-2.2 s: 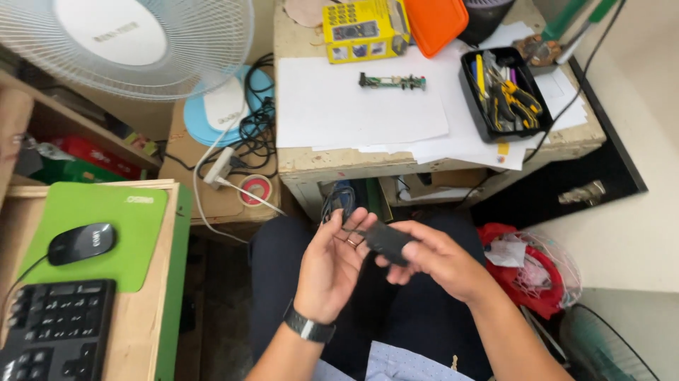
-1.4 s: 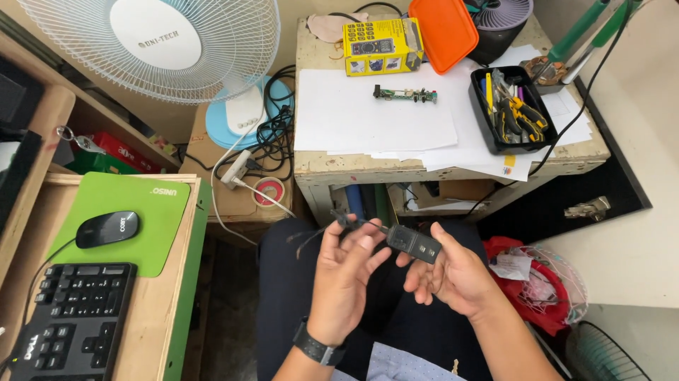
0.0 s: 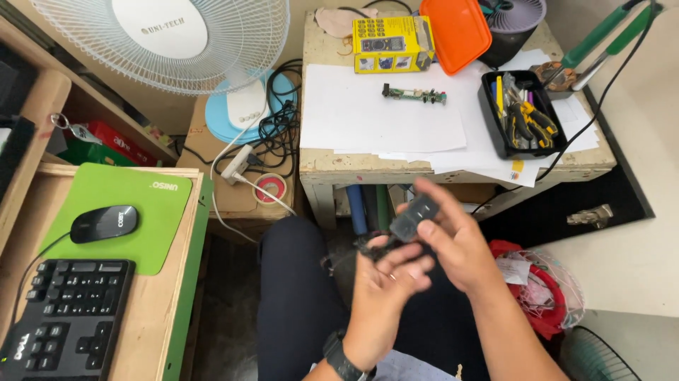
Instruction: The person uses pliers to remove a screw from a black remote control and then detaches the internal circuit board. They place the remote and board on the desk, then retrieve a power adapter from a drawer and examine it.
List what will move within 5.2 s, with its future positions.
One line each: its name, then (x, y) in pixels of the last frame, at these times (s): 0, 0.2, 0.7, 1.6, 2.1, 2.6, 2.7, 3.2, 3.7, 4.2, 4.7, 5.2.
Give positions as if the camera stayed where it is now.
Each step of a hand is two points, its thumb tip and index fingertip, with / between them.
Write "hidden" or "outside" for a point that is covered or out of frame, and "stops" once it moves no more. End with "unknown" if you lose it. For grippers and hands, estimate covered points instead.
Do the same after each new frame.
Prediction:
black two-prong power adapter with coiled cord: (414, 217) (433, 177) (460, 141) (384, 184) (384, 194) (385, 200) (385, 201) (395, 188) (401, 171) (401, 174) stops
left hand: (416, 270)/(387, 241) (441, 329)/(419, 261) (351, 180)/(349, 174) (380, 203)/(374, 193) (385, 213)/(374, 206) (389, 218)/(362, 175) (392, 219)/(365, 180) (399, 208)/(363, 165) (398, 207)/(384, 166) (397, 208)/(384, 169) stops
right hand: (420, 224)/(419, 184) (443, 179)/(442, 152) (466, 139)/(465, 103) (397, 183)/(388, 167) (392, 187)/(386, 180) (408, 194)/(396, 187) (409, 191)/(398, 184) (417, 202)/(408, 175) (410, 200)/(415, 185) (408, 204)/(412, 190) stops

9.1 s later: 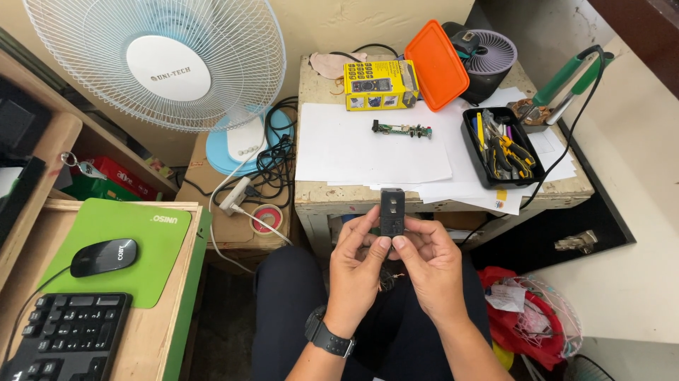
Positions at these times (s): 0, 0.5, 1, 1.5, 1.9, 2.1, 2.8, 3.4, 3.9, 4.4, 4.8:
black two-prong power adapter with coiled cord: (392, 213) (392, 212) (391, 211) (391, 212) (391, 212) (391, 212) (390, 213) (381, 222) (359, 228) (377, 245) (373, 238)
left hand: (388, 240)/(379, 208) (388, 240)/(378, 208) (387, 240)/(378, 208) (387, 240)/(378, 208) (387, 240)/(378, 208) (387, 240)/(378, 208) (386, 240)/(378, 209) (362, 237)/(382, 224) (354, 240)/(374, 237) (365, 252)/(375, 266) (365, 249)/(359, 271)
right hand: (397, 240)/(402, 226) (396, 240)/(401, 225) (396, 239)/(401, 225) (396, 240)/(402, 225) (396, 240)/(402, 225) (395, 240)/(401, 225) (395, 240)/(401, 225) (389, 245)/(395, 213) (373, 251)/(374, 228) (375, 242)/(378, 225) (365, 253)/(373, 212)

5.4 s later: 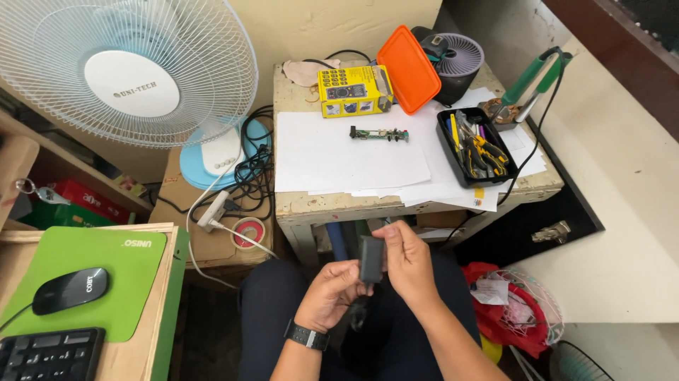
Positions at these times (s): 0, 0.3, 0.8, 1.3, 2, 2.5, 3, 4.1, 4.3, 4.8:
black two-prong power adapter with coiled cord: (371, 259) (346, 241) (380, 216) (389, 207) (397, 203) (398, 205) (370, 196) (332, 164) stops
left hand: (358, 268)/(374, 273) (344, 255)/(347, 246) (338, 245)/(364, 240) (380, 284)/(386, 258) (355, 261)/(358, 246) (357, 274)/(360, 254) (351, 261)/(357, 244) (323, 235)/(323, 248) (374, 262)/(366, 269) (392, 293)/(386, 285)
right hand: (388, 229)/(375, 241) (359, 257)/(360, 231) (391, 231)/(385, 219) (403, 220)/(398, 212) (399, 222)/(402, 208) (404, 222)/(385, 205) (380, 210)/(378, 197) (391, 260)/(386, 254) (383, 274)/(382, 269) (386, 256)/(385, 259)

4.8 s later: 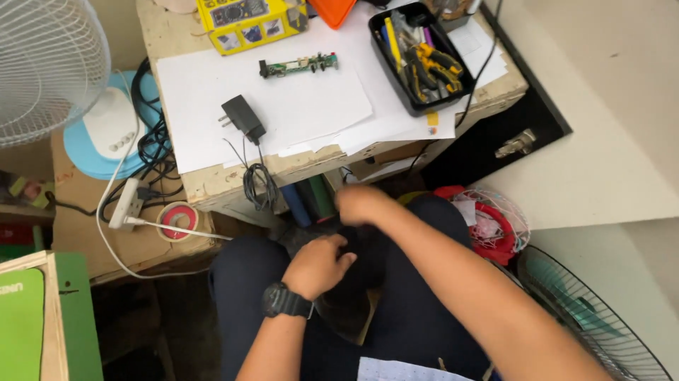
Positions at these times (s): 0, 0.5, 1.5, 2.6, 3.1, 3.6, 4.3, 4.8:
bunch of black adapters with tangled cables: hidden hidden hidden (330, 215) (333, 202) (352, 224) (345, 224) (299, 201)
left hand: (352, 253)/(346, 243) (350, 240)/(343, 232) (352, 244)/(343, 235) (320, 199)/(313, 206) (326, 212)/(317, 199) (356, 231)/(348, 187) (336, 204)/(337, 192) (310, 195)/(304, 200)
right hand: (343, 208)/(344, 210) (350, 164)/(354, 168) (356, 159)/(368, 155) (330, 205)/(329, 212) (344, 169)/(355, 178) (345, 178)/(345, 183) (335, 165)/(336, 174) (352, 154)/(358, 154)

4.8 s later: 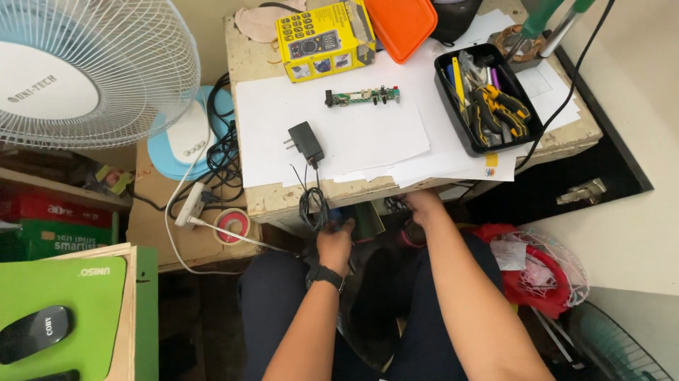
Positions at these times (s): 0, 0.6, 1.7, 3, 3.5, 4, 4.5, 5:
bunch of black adapters with tangled cables: (339, 222) (360, 241) (352, 243) (298, 301) (280, 284) (290, 275) (321, 311) (310, 344)
small black adapter with white label: hidden hidden hidden (353, 303) (367, 282) (366, 278) (387, 283) (371, 266)
left hand: (352, 219)/(345, 223) (354, 226)/(356, 210) (352, 213)/(361, 223) (288, 273)/(347, 284) (265, 260)/(327, 256) (278, 251)/(329, 248) (318, 262)/(358, 299) (308, 289)/(345, 335)
right hand: (397, 182)/(402, 181) (394, 176)/(394, 180) (374, 209)/(369, 218) (400, 266)/(371, 229) (387, 304)/(374, 256) (387, 302)/(372, 258) (407, 268)/(378, 234) (354, 298)/(343, 274)

